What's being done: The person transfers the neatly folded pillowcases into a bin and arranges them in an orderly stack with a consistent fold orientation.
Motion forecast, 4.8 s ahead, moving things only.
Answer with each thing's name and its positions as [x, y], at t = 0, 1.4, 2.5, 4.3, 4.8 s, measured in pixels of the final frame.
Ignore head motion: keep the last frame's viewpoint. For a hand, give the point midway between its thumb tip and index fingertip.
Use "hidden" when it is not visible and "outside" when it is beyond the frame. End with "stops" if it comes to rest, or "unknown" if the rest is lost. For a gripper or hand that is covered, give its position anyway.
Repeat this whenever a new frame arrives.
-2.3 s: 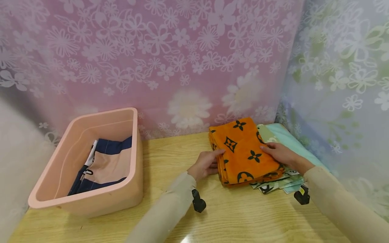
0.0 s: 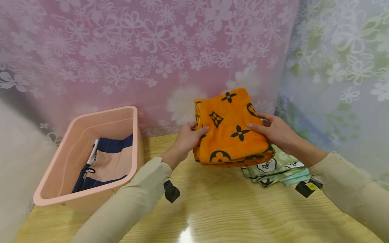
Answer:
orange patterned pillowcase: [231, 128] [168, 114] [115, 121] [89, 142] [90, 144]
left hand: [211, 125] [149, 105] [100, 113] unknown
right hand: [255, 119] [200, 102] [149, 110] [124, 130] [124, 132]

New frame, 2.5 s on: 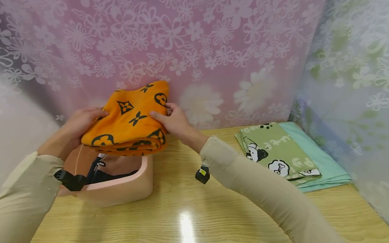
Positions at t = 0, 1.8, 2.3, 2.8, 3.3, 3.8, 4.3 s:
orange patterned pillowcase: [130, 118] [106, 139] [106, 140] [105, 148] [120, 158] stops
right hand: [162, 108] [136, 127] [136, 128] [132, 132] [147, 128] [176, 122] [214, 124]

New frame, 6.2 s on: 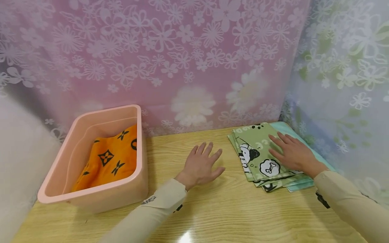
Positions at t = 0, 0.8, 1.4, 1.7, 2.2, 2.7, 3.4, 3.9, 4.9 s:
right hand: [273, 145] [283, 140] [286, 142] [286, 144] [286, 145] [285, 145] [286, 140] [282, 137] unknown

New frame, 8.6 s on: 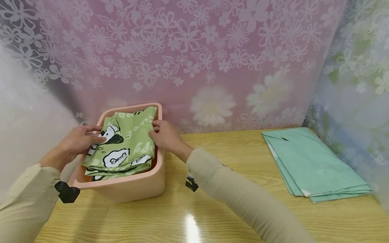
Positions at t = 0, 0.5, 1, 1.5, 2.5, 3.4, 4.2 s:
green cartoon-print pillowcase: [123, 142] [125, 142] [126, 150] [133, 151] stops
left hand: [111, 134] [112, 135] [115, 133] [119, 131] [184, 134] [232, 147] unknown
right hand: [156, 126] [155, 126] [154, 128] [174, 127] [241, 127] [292, 139] [317, 146]

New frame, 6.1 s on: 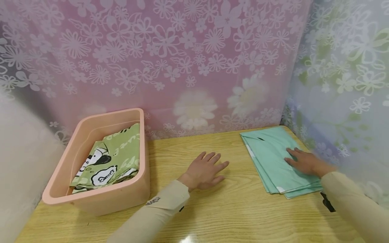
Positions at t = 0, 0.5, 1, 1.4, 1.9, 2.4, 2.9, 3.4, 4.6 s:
mint green pillowcase: [278, 161] [262, 166] [237, 173] [225, 177] [226, 178] [226, 178] [226, 178] [226, 177] [217, 150]
right hand: [288, 153] [273, 160] [248, 167] [236, 170] [242, 158] [250, 160] [249, 162] [247, 163] [242, 130]

